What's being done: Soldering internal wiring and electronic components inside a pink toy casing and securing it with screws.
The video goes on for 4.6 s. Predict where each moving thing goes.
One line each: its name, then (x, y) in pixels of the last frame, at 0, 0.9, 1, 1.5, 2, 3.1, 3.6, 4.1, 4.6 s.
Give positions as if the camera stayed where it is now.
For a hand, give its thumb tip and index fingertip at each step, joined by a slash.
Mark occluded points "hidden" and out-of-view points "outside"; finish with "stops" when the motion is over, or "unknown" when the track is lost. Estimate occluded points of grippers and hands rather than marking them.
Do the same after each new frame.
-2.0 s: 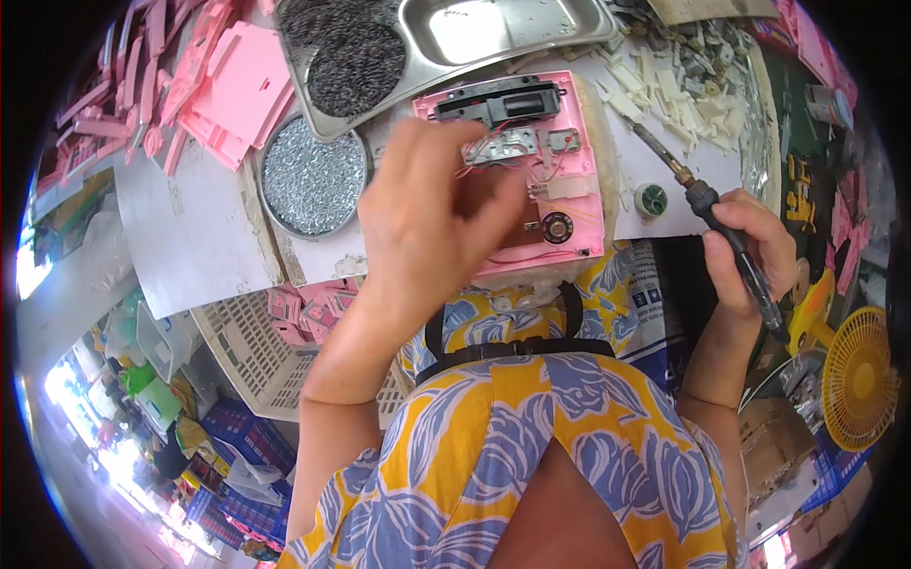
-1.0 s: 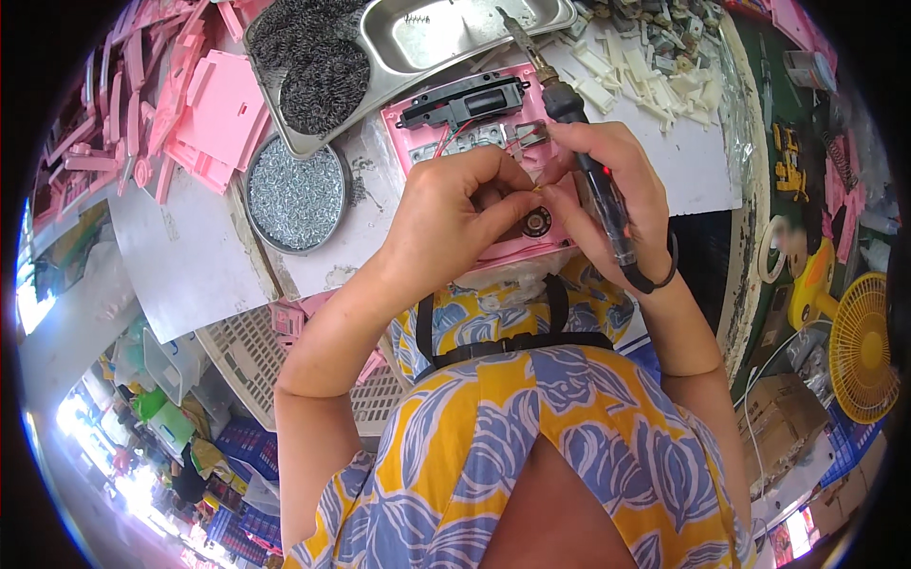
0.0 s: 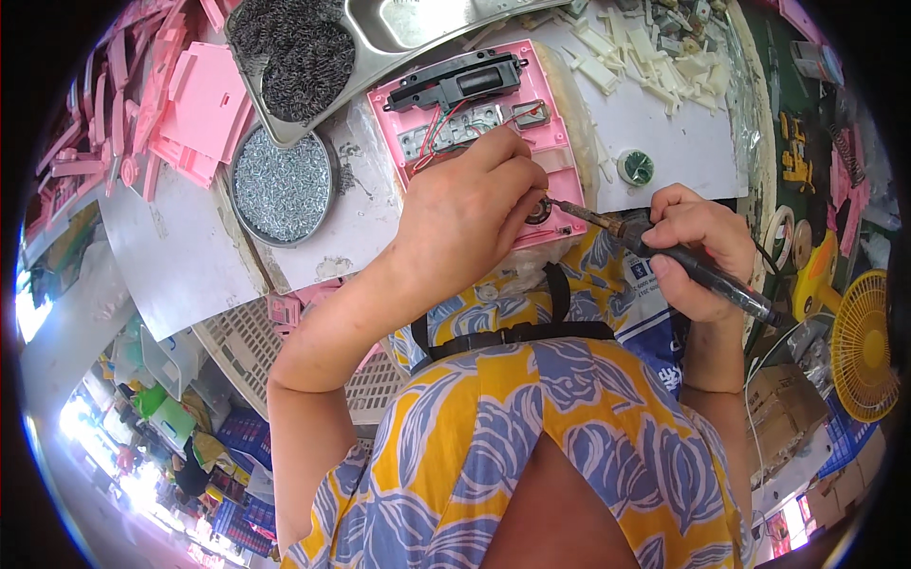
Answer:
black soldering iron: (658, 246) (691, 244) (687, 243) (663, 251) (660, 245) (864, 242) (855, 174) stops
pink toy casing with electronics: (477, 149) (477, 149) (477, 149) (477, 149) (477, 149) (477, 149) (477, 149) (488, 160) (490, 165)
left hand: (530, 193)/(537, 183) (522, 209)/(536, 192) (513, 208)/(538, 193) (511, 225)/(538, 199) (512, 218)/(541, 195) (517, 196)/(529, 183) (502, 229)/(516, 205) (495, 148)/(499, 114) (489, 167)/(506, 147)
right hand: (655, 264)/(653, 236) (693, 264)/(697, 229) (692, 263)/(696, 230) (663, 270)/(662, 241) (655, 266)/(652, 238) (873, 226)/(872, 228) (593, 225)/(590, 190) (584, 159)/(586, 139) (540, 115)/(565, 106)

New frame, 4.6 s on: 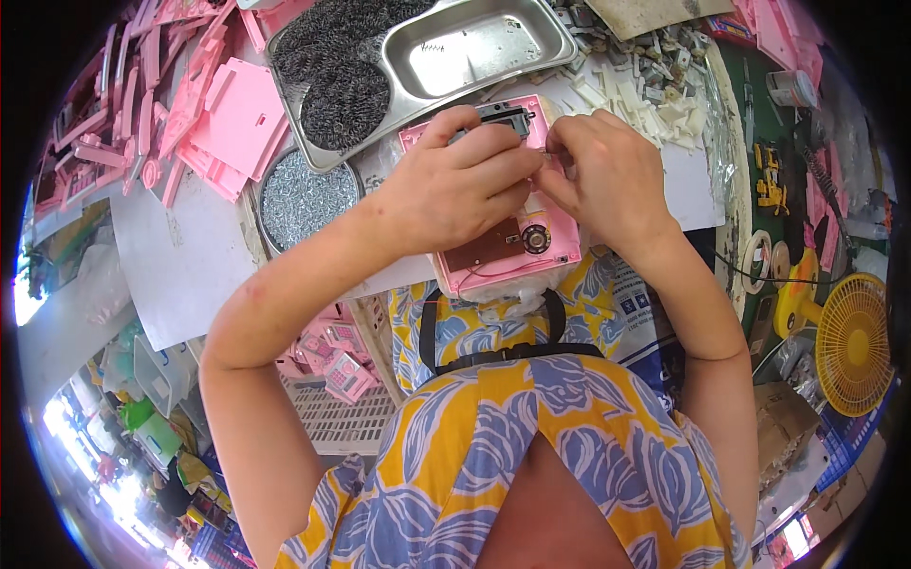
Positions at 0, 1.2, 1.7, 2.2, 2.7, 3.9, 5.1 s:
left hand: (500, 203)/(516, 186) (494, 191)/(533, 164) (500, 186)/(536, 159) (496, 186)/(528, 163) (510, 194)/(522, 182) (459, 264)/(499, 202) (493, 211)/(431, 119)
right hand: (544, 160)/(565, 152) (562, 153)/(565, 156) (557, 157)/(570, 149) (568, 148)/(571, 151) (557, 152)/(571, 158) unknown

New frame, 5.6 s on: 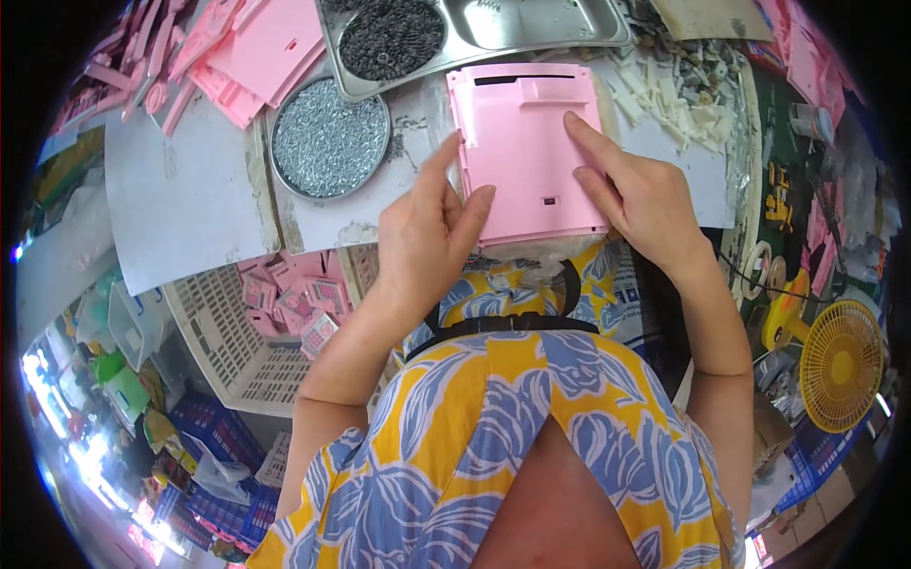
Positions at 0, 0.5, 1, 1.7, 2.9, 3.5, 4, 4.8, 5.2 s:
gray electric screwdriver: hidden hidden outside (750, 133) (750, 332) (785, 294) (810, 256) (771, 213) (817, 250)
left hand: (486, 197)/(451, 135) (358, 157)/(348, 139) (347, 124)/(334, 132) (507, 180)/(493, 170) (499, 197)/(488, 186) (577, 240)/(577, 222) (343, 130)/(335, 127) (332, 100)/(323, 96) (567, 203)/(558, 190)
right hand: (581, 172)/(572, 122) (670, 46)/(654, 19) unknown

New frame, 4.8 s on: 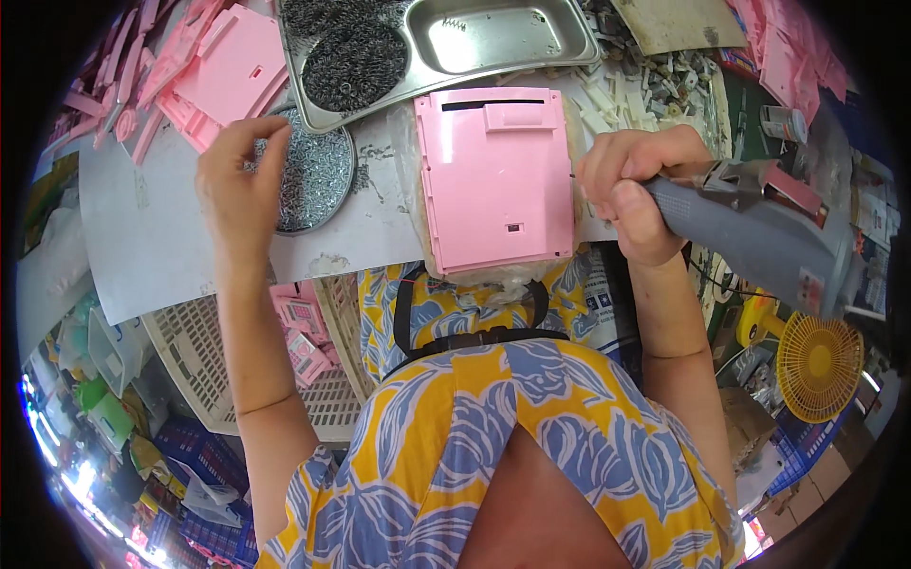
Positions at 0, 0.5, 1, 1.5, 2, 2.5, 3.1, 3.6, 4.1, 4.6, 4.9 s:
gray electric screwdriver: (740, 228) (787, 275) (764, 262) (785, 141) (731, 79) (724, 121) outside (560, 49) (434, 73) (521, 72) (570, 116)
left hand: (294, 132)/(286, 129) (531, 231)/(522, 220) (518, 237)/(517, 222) (513, 173)/(487, 172) (515, 178)/(493, 170) (490, 177)/(495, 159) (317, 172)/(305, 164) (298, 153)/(292, 143) (421, 177)/(399, 110) (332, 167)/(319, 149) (335, 161)/(326, 159)
right hand: (615, 185)/(629, 153) (754, 351)/(767, 238) (723, 332)/(720, 224) (707, 117)/(699, 59) (612, 61)/(614, 40) (678, 184)/(623, 62) (497, 3)/outside (398, 85)/(419, 48) (491, 169)/(350, 39) (403, 141)/(400, 91) (388, 172)/(412, 128)

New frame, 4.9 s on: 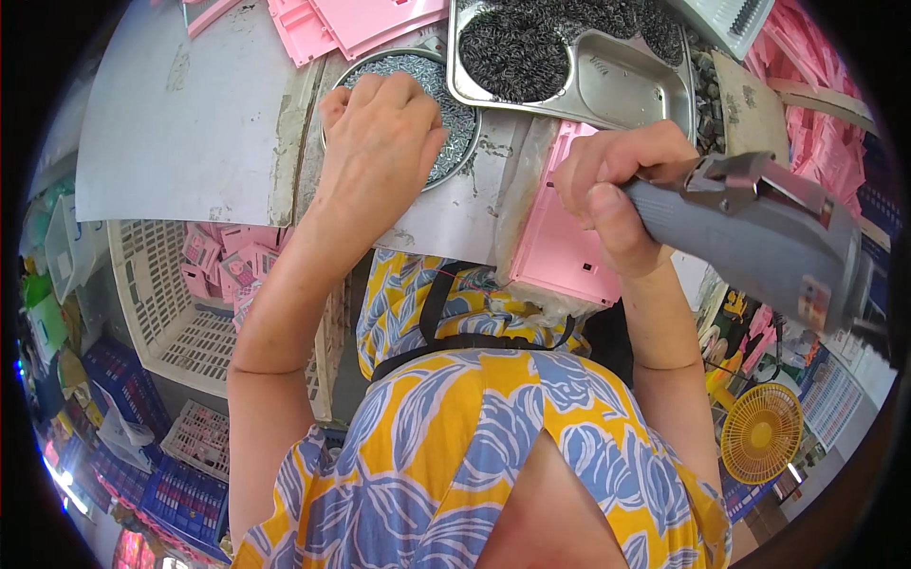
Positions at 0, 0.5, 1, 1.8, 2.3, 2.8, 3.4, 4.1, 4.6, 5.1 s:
pink toy casing with electronics: (572, 220) (572, 220) (572, 220) (572, 220) (572, 220) (572, 220) (572, 220) (572, 220) (591, 207) (196, 252)
pink plastic back cover: (575, 219) (575, 219) (575, 219) (575, 219) (575, 219) (575, 219) (575, 219) (575, 219) (598, 200) (195, 245)
gray electric screwdriver: (740, 236) (786, 246) (780, 244) (741, 358) (727, 354) (653, 394) (801, 293) (775, 222) (840, 273) (834, 184)
left hand: (439, 130)/(429, 124) (435, 110)/(415, 106) (417, 96)/(395, 97) (520, 248)/(527, 246) (503, 255)/(531, 242) (484, 226)/(529, 223) (498, 269)/(479, 264) (514, 256)/(504, 228) (649, 170)/(634, 133) (171, 240)/(166, 230)
right hand: (576, 189)/(605, 161) (750, 239)/(728, 164) (727, 237)/(705, 162) (683, 389)/(698, 300) (633, 372)/(655, 304) (523, 352)/(546, 325) (790, 290)/(787, 226) (800, 190)/(788, 139) (833, 254)/(833, 207) (799, 182)/(816, 152)

